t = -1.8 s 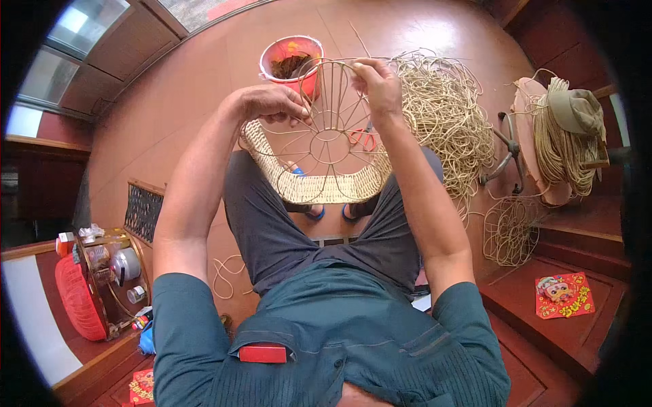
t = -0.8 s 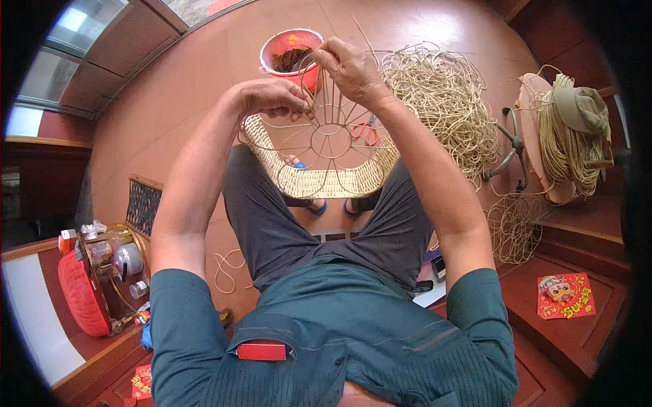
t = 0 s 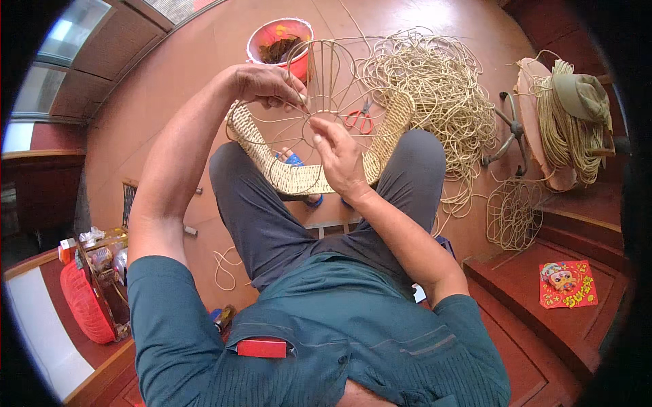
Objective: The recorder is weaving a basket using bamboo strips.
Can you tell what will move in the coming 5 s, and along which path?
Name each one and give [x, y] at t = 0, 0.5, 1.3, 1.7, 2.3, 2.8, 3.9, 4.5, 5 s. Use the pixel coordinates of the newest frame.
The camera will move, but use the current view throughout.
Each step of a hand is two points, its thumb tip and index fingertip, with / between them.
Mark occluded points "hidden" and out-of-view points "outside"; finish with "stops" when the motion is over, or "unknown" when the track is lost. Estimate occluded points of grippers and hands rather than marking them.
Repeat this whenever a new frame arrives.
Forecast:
partly woven wire basket frame: [321, 132] [320, 132] [318, 132] [319, 132] [322, 132] [318, 131] [320, 135] [321, 130] [322, 151]
long tan weaving strand: [304, 104] [304, 116] [285, 117] [262, 121] [218, 121] [207, 85] [309, 121] [310, 108] [311, 125]
left hand: [302, 105]/[301, 109] [304, 117]/[295, 124] [298, 95]/[290, 96] [212, 102]/[215, 99] [176, 78]/[178, 77] outside [320, 155]/[314, 152] [312, 133]/[309, 148] [308, 130]/[311, 145]
right hand: [318, 135]/[314, 122] [308, 129]/[307, 108] [317, 114]/[310, 116] [320, 116]/[311, 122] [321, 116]/[314, 125] [317, 118]/[310, 126] [321, 125]/[314, 135] [331, 127]/[330, 113] [323, 121]/[327, 105]

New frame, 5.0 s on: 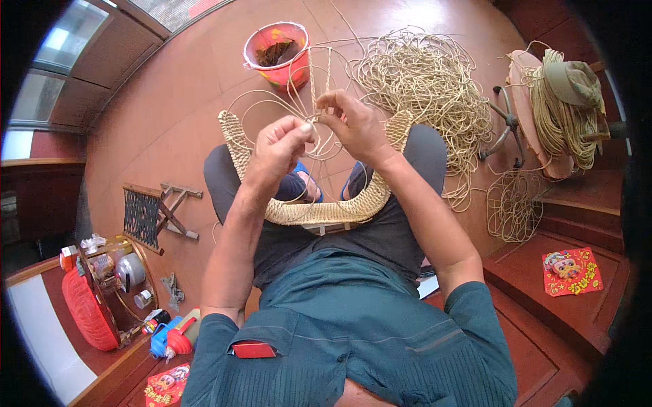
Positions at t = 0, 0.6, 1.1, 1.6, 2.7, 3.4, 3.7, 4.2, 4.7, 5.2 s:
long tan weaving strand: [309, 120] [309, 140] [312, 129] [299, 161] [284, 162] [198, 179] [231, 147] [283, 99] [247, 106] [259, 104]
left hand: [306, 124]/[309, 139] [311, 155]/[304, 160] [338, 147]/[328, 152] [290, 204]/[277, 215] [239, 199]/[234, 191] [137, 241]/[137, 242] [194, 184]/[188, 168] [284, 72]/[278, 70] [290, 109]/[283, 95] [308, 111]/[298, 93]
right hand: [320, 117]/[323, 100] [323, 119]/[325, 106] [324, 117]/[323, 108] [318, 115]/[319, 110] [312, 114]/[315, 109] [310, 109]/[314, 104] [312, 110]/[315, 103] [317, 112]/[317, 107] [314, 115]/[315, 107] [315, 116]/[308, 108]

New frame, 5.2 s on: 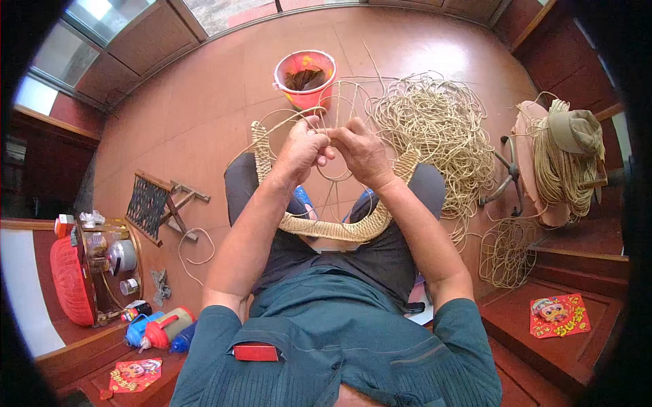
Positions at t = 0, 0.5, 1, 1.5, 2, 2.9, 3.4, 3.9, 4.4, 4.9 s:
long tan weaving strand: [285, 122] [286, 133] [295, 133] [305, 181] [303, 190] [228, 211] [194, 208] [297, 170] [226, 184] [271, 145]
left hand: [328, 137]/[320, 120] [328, 155]/[316, 144] [324, 158]/[317, 158] [280, 222]/[274, 225] [277, 249]/[274, 245] [175, 305]/[172, 289] [89, 297]/[90, 298] [275, 186]/[270, 176] [165, 221]/[163, 227] [250, 175]/[253, 169]

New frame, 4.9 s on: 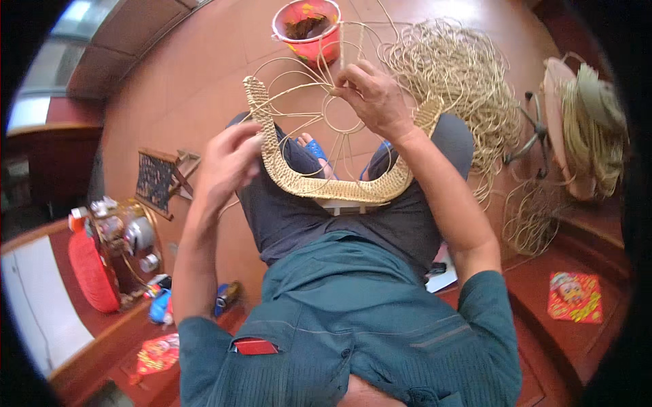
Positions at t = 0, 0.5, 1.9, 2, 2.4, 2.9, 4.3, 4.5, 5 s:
long tan weaving strand: [270, 102] [316, 65] [323, 82] [324, 78] [322, 75] [323, 72] [244, 177] [225, 181] [245, 182]
left hand: [249, 138]/[254, 131] [332, 31]/[333, 36] [337, 108]/[322, 87] [337, 108]/[326, 93] [329, 97]/[323, 94] [335, 98]/[323, 98] [186, 275]/[181, 276] [158, 293]/[151, 294] [159, 232]/[154, 225]

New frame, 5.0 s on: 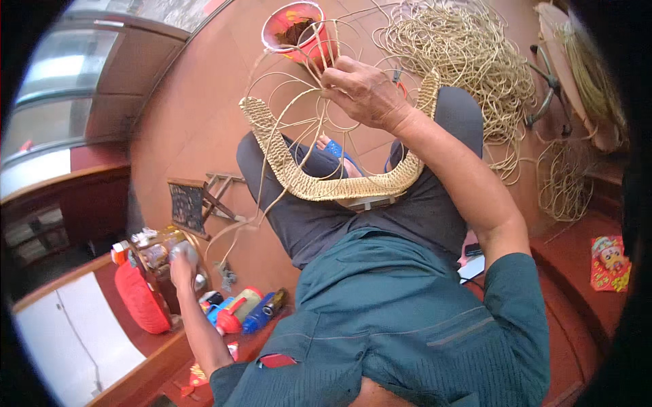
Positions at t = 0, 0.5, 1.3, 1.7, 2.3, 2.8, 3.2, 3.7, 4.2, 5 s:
long tan weaving strand: [267, 193] [325, 151] [241, 189] [288, 106] [274, 77] [291, 89] [289, 84] [292, 90] [292, 83] [279, 89]
left hand: [191, 253]/[186, 247] [309, 179]/[306, 175] [191, 242]/[187, 245] [313, 119]/[311, 112] [315, 68]/[315, 63] [318, 98]/[312, 103] [323, 96]/[319, 92] [335, 101]/[324, 107] [326, 103]/[321, 103] [357, 123]/[347, 125]

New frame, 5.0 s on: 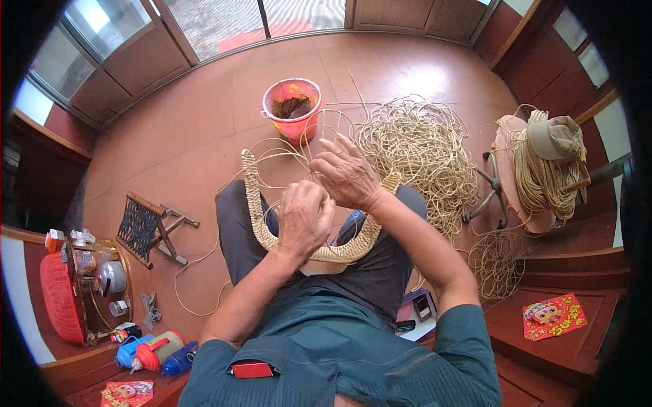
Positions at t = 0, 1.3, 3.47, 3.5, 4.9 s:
partly woven wire basket frame: [318, 193] [326, 155] [329, 192] stops
long tan weaving strand: [280, 155] [232, 214] [256, 225] [256, 233] [298, 207]
left hand: [331, 200]/[323, 199] [158, 321]/[153, 319] [211, 218]/[209, 212] [230, 219]/[230, 210] [264, 236]/[259, 216]
right hand: [321, 174]/[315, 165] [326, 132]/[324, 121] [343, 181]/[347, 176] [343, 181]/[346, 176] [340, 185]/[346, 176]

